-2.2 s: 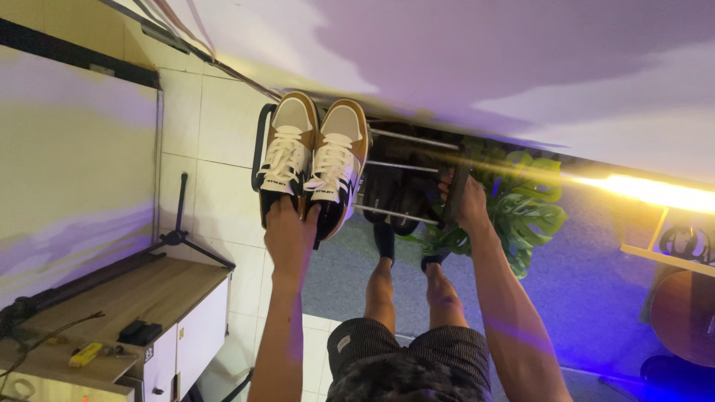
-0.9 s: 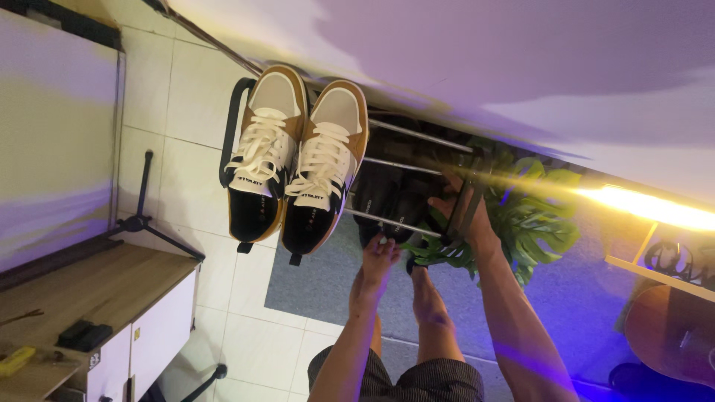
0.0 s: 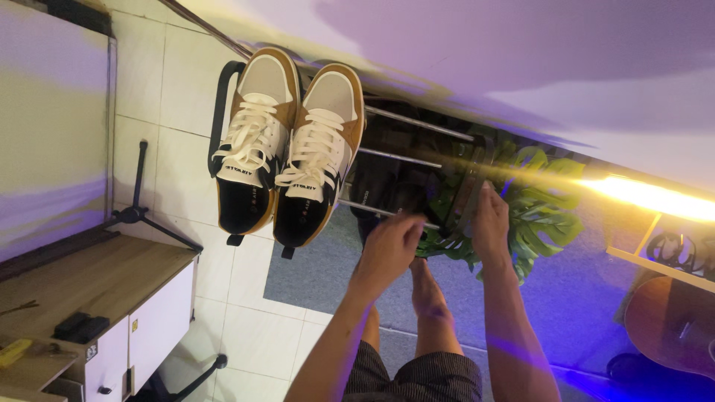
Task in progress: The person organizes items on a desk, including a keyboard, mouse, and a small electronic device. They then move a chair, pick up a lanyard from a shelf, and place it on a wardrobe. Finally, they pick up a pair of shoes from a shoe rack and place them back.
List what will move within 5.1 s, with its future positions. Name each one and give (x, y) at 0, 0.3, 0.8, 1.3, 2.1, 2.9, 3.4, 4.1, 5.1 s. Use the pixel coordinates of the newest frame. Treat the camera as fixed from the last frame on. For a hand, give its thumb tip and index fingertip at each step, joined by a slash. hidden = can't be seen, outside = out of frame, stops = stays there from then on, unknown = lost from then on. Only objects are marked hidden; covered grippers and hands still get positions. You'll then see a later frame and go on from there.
left hand: (417, 229)/(420, 222) (424, 170)/(428, 166) (427, 180)/(432, 174) (427, 181)/(432, 177) (429, 181)/(433, 178) (428, 182)/(433, 180) (430, 181)/(433, 179) (428, 181)/(432, 180) (432, 182)/(433, 185)
right hand: (484, 185)/(463, 185) (479, 195)/(464, 186) (473, 193)/(462, 180) (474, 192)/(467, 174) (474, 193)/(467, 175) (476, 189)/(466, 180) (466, 186)/(459, 185) (458, 184)/(457, 190) (455, 184)/(454, 194)

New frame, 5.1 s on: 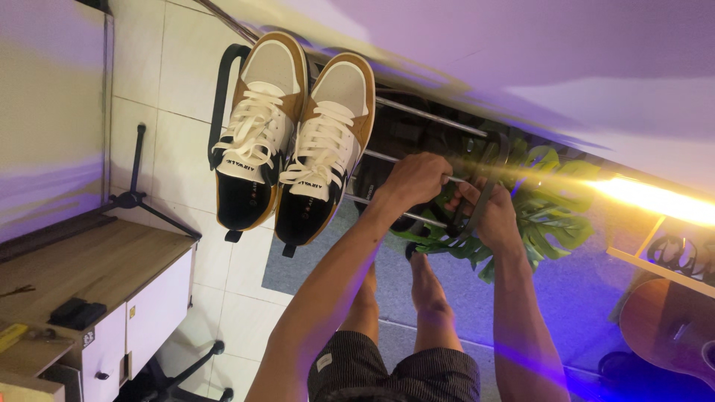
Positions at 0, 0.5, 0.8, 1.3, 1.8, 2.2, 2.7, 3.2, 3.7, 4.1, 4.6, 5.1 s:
white and tan sneaker: (259, 132) (259, 132) (259, 132) (259, 132) (259, 132) (268, 131) (277, 126) (286, 121) (282, 111) stops
white and tan sneaker: (325, 150) (325, 150) (325, 150) (325, 150) (325, 150) (329, 148) (338, 143) (343, 138) (336, 129) stops
left hand: (440, 180)/(441, 182) (441, 179)/(442, 179) (445, 185)/(446, 162) (300, 224)/(296, 210) (224, 207)/(208, 194) (245, 210)/(236, 188) (244, 208)/(235, 185) (247, 206)/(238, 185) (223, 213)/(225, 197) (274, 272)/(241, 250) outside/(335, 375) outside
right hand: (465, 183)/(463, 193) (461, 187)/(464, 197) (467, 194)/(461, 188) (505, 212)/(485, 198) (339, 220)/(374, 189) (318, 211)/(356, 168) (324, 209)/(362, 163) (327, 208)/(364, 162) (340, 226)/(378, 188) (390, 300)/(411, 262) (416, 370)/(420, 330) outside/(357, 401)

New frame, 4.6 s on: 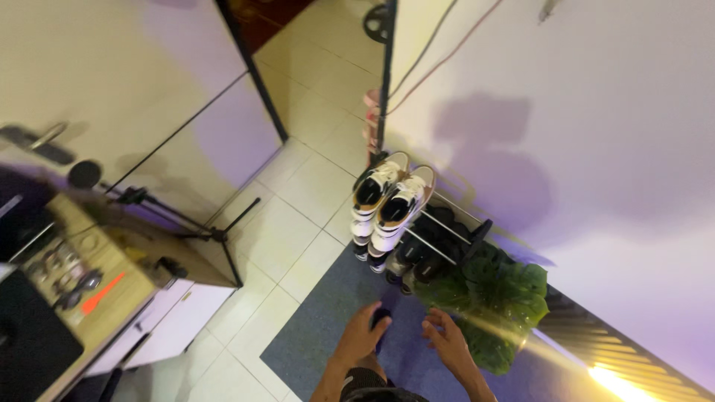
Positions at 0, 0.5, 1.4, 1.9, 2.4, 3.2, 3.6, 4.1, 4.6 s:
left hand: (387, 320)/(377, 303) outside outside outside outside outside outside outside outside
right hand: (427, 325)/(431, 311) (371, 382)/(371, 363) outside outside outside outside outside outside outside

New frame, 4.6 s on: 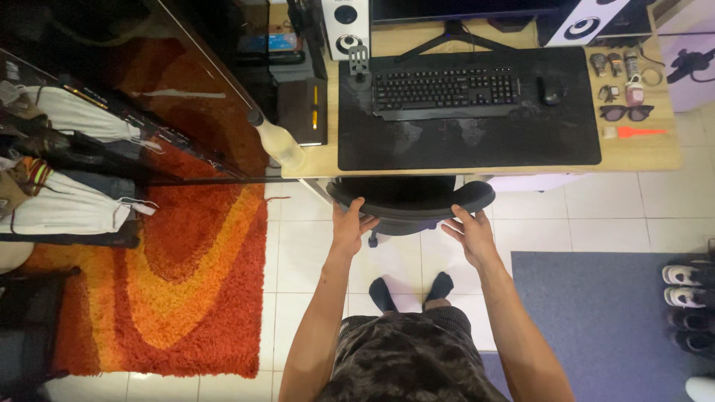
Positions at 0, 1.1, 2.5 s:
left hand: (361, 200)/(343, 192) (343, 172)/(333, 186) outside
right hand: (455, 208)/(458, 205) (433, 136)/(445, 149) (397, 124)/(400, 125)

